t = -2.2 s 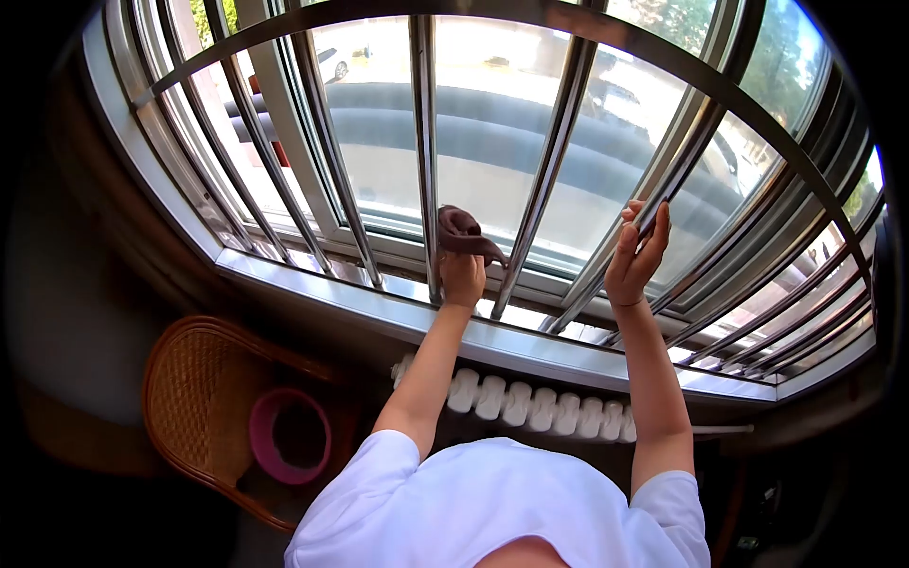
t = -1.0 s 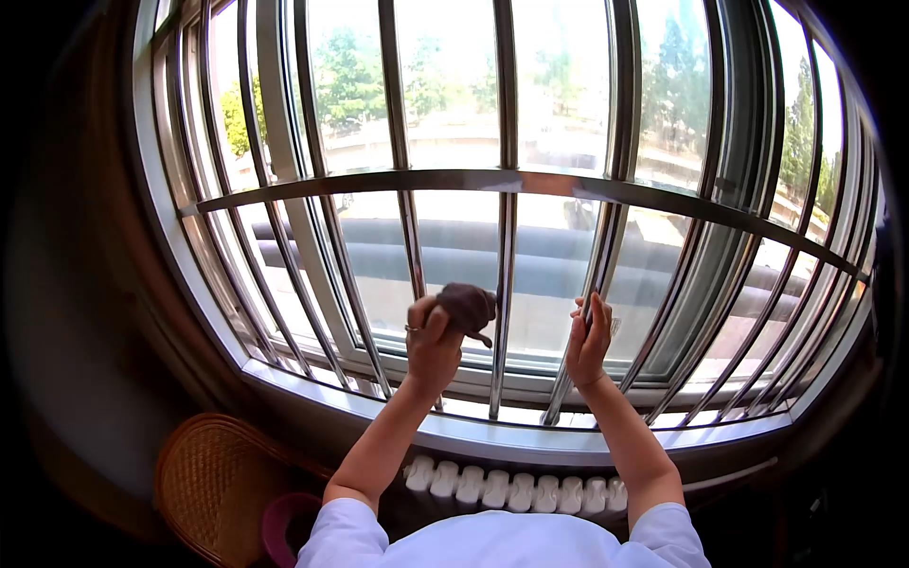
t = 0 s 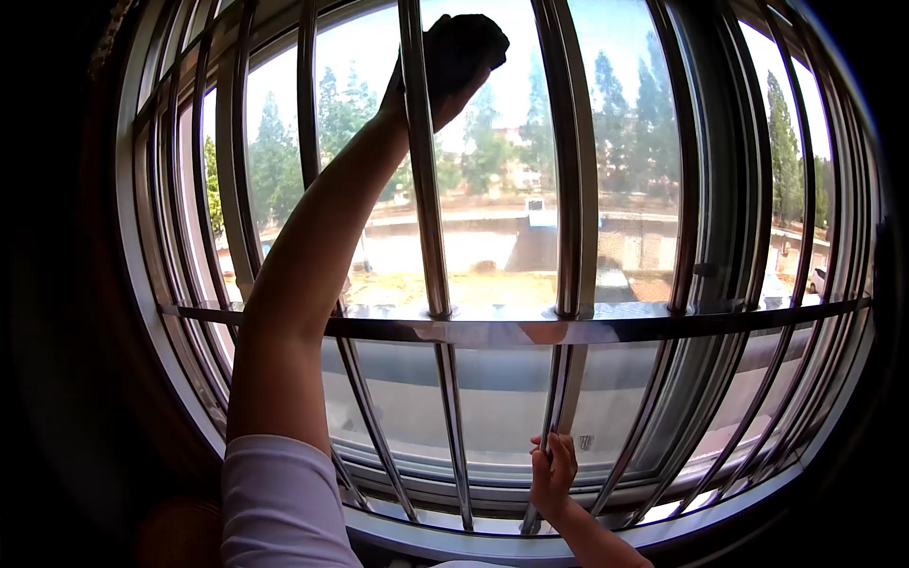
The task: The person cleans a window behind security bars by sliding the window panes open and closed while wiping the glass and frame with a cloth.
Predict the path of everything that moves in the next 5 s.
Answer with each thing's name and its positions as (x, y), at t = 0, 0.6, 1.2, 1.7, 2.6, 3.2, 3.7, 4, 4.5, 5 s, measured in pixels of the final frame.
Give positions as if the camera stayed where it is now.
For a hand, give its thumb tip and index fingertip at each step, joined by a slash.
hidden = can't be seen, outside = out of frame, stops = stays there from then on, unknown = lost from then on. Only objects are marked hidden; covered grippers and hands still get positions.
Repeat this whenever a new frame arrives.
dark brown cloth: (463, 51) (435, 57) (496, 121) (462, 296) (386, 300) (495, 469) (475, 494) (446, 524) (460, 532) (480, 544)
left hand: (491, 64)/(494, 46) (404, 98)/(410, 65) (515, 148)/(526, 125) (432, 281)/(461, 287) (422, 308)/(377, 284) (491, 469)/(503, 464) (460, 491)/(464, 487) (430, 539)/(444, 529) (452, 544)/(464, 532) (466, 550)/(481, 541)
right hand: (535, 452)/(542, 435) (533, 447)/(529, 446) (531, 454)/(530, 454) (534, 451)/(531, 450) (535, 448)/(531, 446) (538, 449)/(531, 446) (533, 465)/(574, 437) (547, 461)/(570, 430) (540, 489)/(557, 466) (747, 461)/(763, 450)

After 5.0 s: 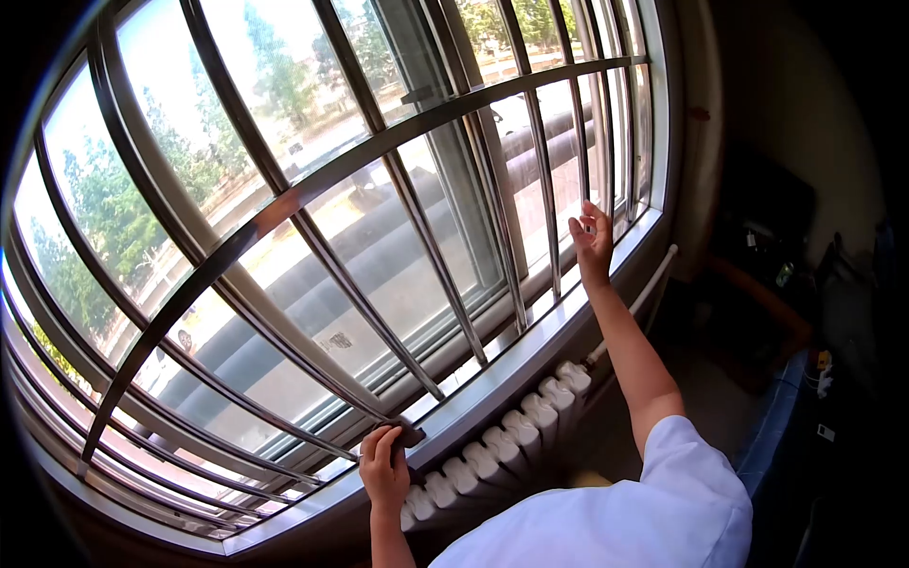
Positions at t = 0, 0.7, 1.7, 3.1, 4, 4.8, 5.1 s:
dark brown cloth: (402, 435) (528, 369) (481, 395) (541, 60) outside (433, 33) (464, 88)
sliding window pane with light frame: (433, 142) (447, 109) (320, 151) (167, 185) stops
left hand: (399, 448)/(398, 431) (526, 384)/(525, 365) (489, 401)/(482, 382) (539, 73)/(539, 23) outside (455, 46)/(440, 1) (462, 63)/(446, 44)
right hand: (572, 219)/(583, 204) (614, 118)/(598, 121) (527, 173)/(560, 135) (481, 219)/(462, 208) (542, 142)/(551, 108) (552, 128)/(540, 122) (550, 123)/(542, 114)

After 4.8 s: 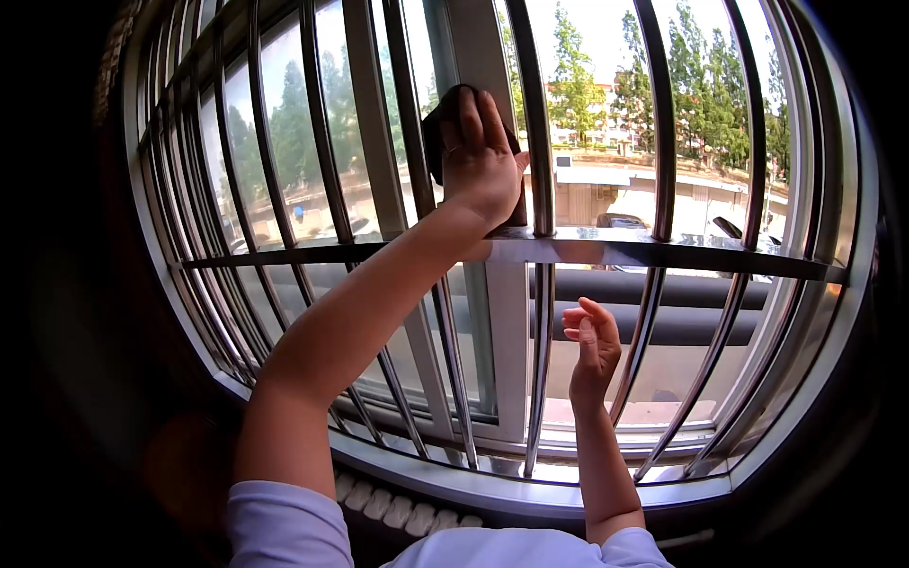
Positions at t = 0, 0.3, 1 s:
dark brown cloth: (462, 139) (482, 218) (477, 285)
left hand: (511, 157)/(473, 96) (502, 184)/(475, 156) (524, 277)/(502, 242)
right hand: (588, 319)/(580, 301) (591, 311)/(586, 293) (561, 385)/(548, 379)

